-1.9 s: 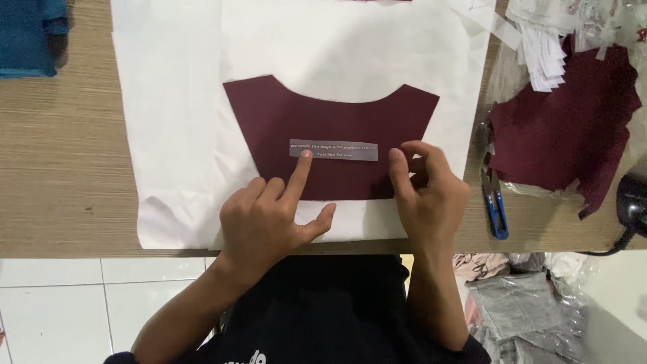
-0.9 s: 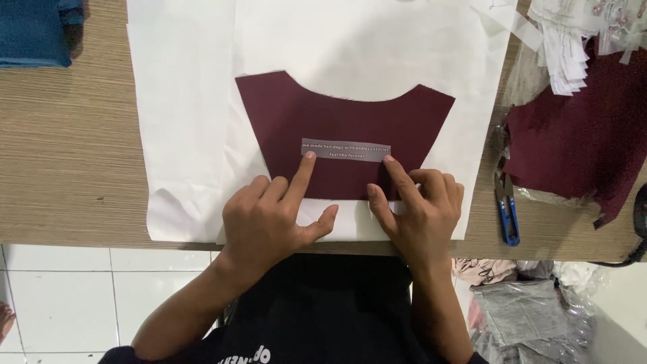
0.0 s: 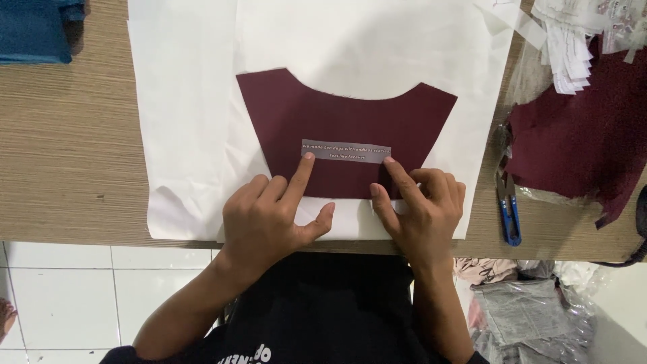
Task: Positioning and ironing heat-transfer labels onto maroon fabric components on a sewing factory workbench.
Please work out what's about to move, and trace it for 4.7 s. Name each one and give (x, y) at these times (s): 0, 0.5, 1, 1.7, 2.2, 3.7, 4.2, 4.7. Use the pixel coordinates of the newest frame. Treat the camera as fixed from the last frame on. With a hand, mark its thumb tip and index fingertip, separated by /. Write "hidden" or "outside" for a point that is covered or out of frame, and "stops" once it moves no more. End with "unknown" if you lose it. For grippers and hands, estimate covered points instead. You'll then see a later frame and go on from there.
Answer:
left hand: (331, 198)/(308, 157) (329, 198)/(308, 158) (331, 200)/(307, 157) (335, 200)/(306, 153) (331, 196)/(306, 152) (53, 167)/(81, 205) (23, 144)/(56, 180) (33, 145)/(43, 182)

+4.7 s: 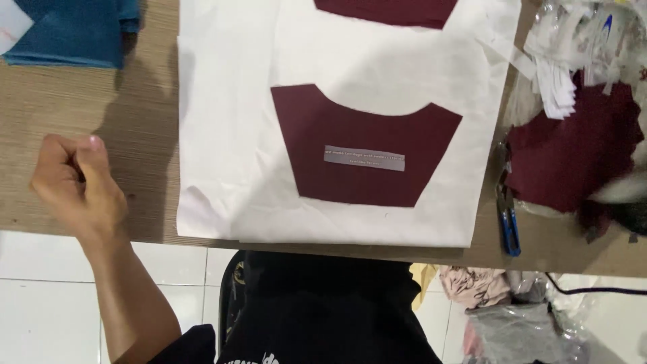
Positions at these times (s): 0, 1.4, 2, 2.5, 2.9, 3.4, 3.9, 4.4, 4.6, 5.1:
black and silver clothes iron: hidden (360, 132) (361, 154) (430, 164) (485, 169) (537, 175) (376, 146) (368, 129) stops
left hand: (83, 138)/(87, 173) (90, 141)/(87, 177) (124, 138)/(106, 146) (102, 164)/(80, 187) (150, 146)/(119, 159) (250, 147)/(217, 111) (166, 141)/(157, 140) (164, 138)/(165, 151) (161, 143)/(167, 152) (162, 144)/(167, 156)

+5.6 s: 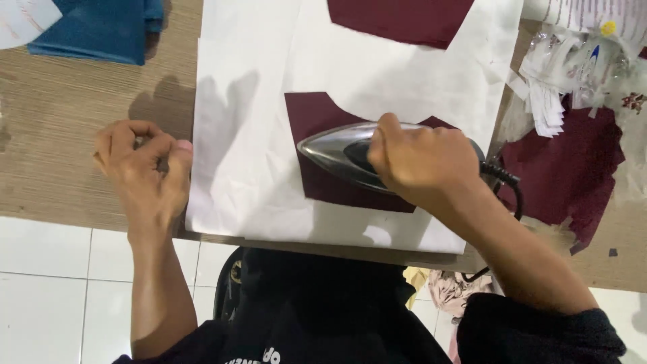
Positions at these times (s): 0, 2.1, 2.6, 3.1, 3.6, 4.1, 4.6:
black and silver clothes iron: (386, 156) (629, 264) stops
left hand: (178, 144)/(183, 157) (199, 133)/(188, 148) (200, 132)/(183, 125) (183, 134)/(175, 133) (187, 142)/(176, 143) (315, 164)/(309, 138) (322, 173)/(320, 149)
right hand: (380, 135)/(395, 140) (595, 252)/(618, 238) (315, 139)/(327, 72) (286, 122)/(307, 63) (352, 118)/(372, 65) (422, 108)/(442, 65) (334, 211)/(340, 154)

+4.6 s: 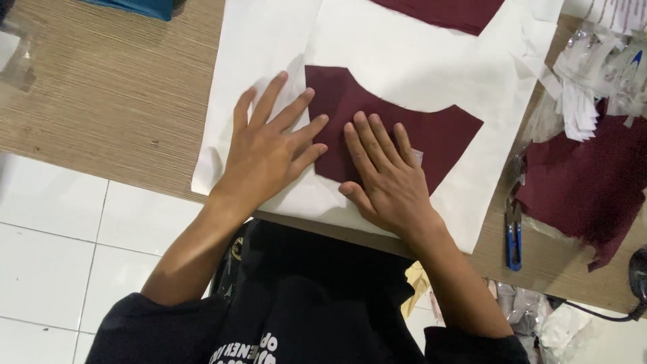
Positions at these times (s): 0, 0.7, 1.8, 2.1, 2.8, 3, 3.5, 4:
translucent heat-transfer label strip: (417, 158) (417, 158) (346, 137) (349, 137) (384, 143) (400, 147) (433, 149) (555, 133)
left hand: (327, 144)/(328, 118) (329, 147)/(332, 130) (337, 155)/(338, 115) stops
right hand: (336, 184)/(348, 125) (360, 200)/(382, 142) (349, 134)/(347, 123) (350, 135)/(350, 128) (395, 130)/(390, 137) (418, 133)/(412, 136) (473, 137)/(467, 141) (603, 134)/(612, 130)

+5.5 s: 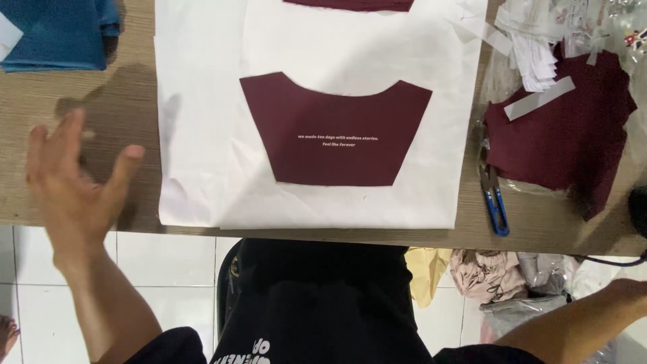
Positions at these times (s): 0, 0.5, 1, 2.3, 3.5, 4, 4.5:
black and silver clothes iron: (639, 210) (625, 189) (615, 172) (373, 141) hidden hidden outside
left hand: (139, 152)/(83, 115) (113, 135)/(67, 114) (112, 138)/(69, 117) (116, 135)/(64, 105) (298, 208)/(285, 189) (271, 164)/(260, 140) (266, 132)/(253, 103)

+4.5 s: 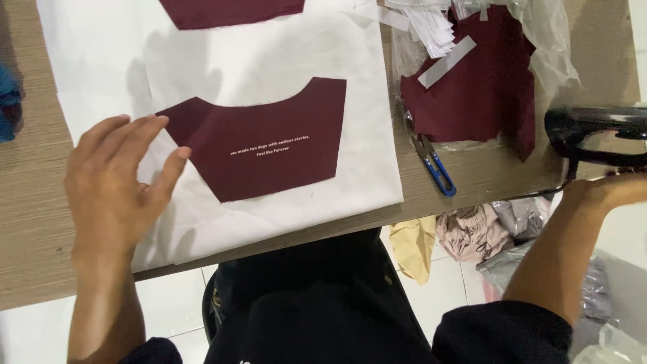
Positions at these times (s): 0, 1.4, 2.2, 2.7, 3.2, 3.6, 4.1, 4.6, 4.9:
maroon fabric neck panel: (265, 144) (252, 112) outside outside outside outside outside outside hidden
black and silver clothes iron: (602, 136) (576, 141) stops
maroon fabric neck panel: (460, 93) (460, 93) (460, 93) (460, 93) (460, 91) (464, 88) (344, 162) (330, 160) (275, 165)
left hand: (183, 147)/(162, 122) (146, 75)/(125, 21) (179, 32)/(181, 2) (30, 163)/(13, 114) (158, 214)/(134, 175) (256, 215)/(253, 171) (259, 180)/(236, 148) (262, 161)/(222, 118) (199, 166)/(138, 128)
right hand: outside (314, 67)/(308, 53) outside (453, 92)/(459, 89) (433, 130)/(441, 126) (453, 108)/(449, 118) (348, 154)/(342, 151) (349, 159)/(350, 152) (334, 164)/(336, 156)

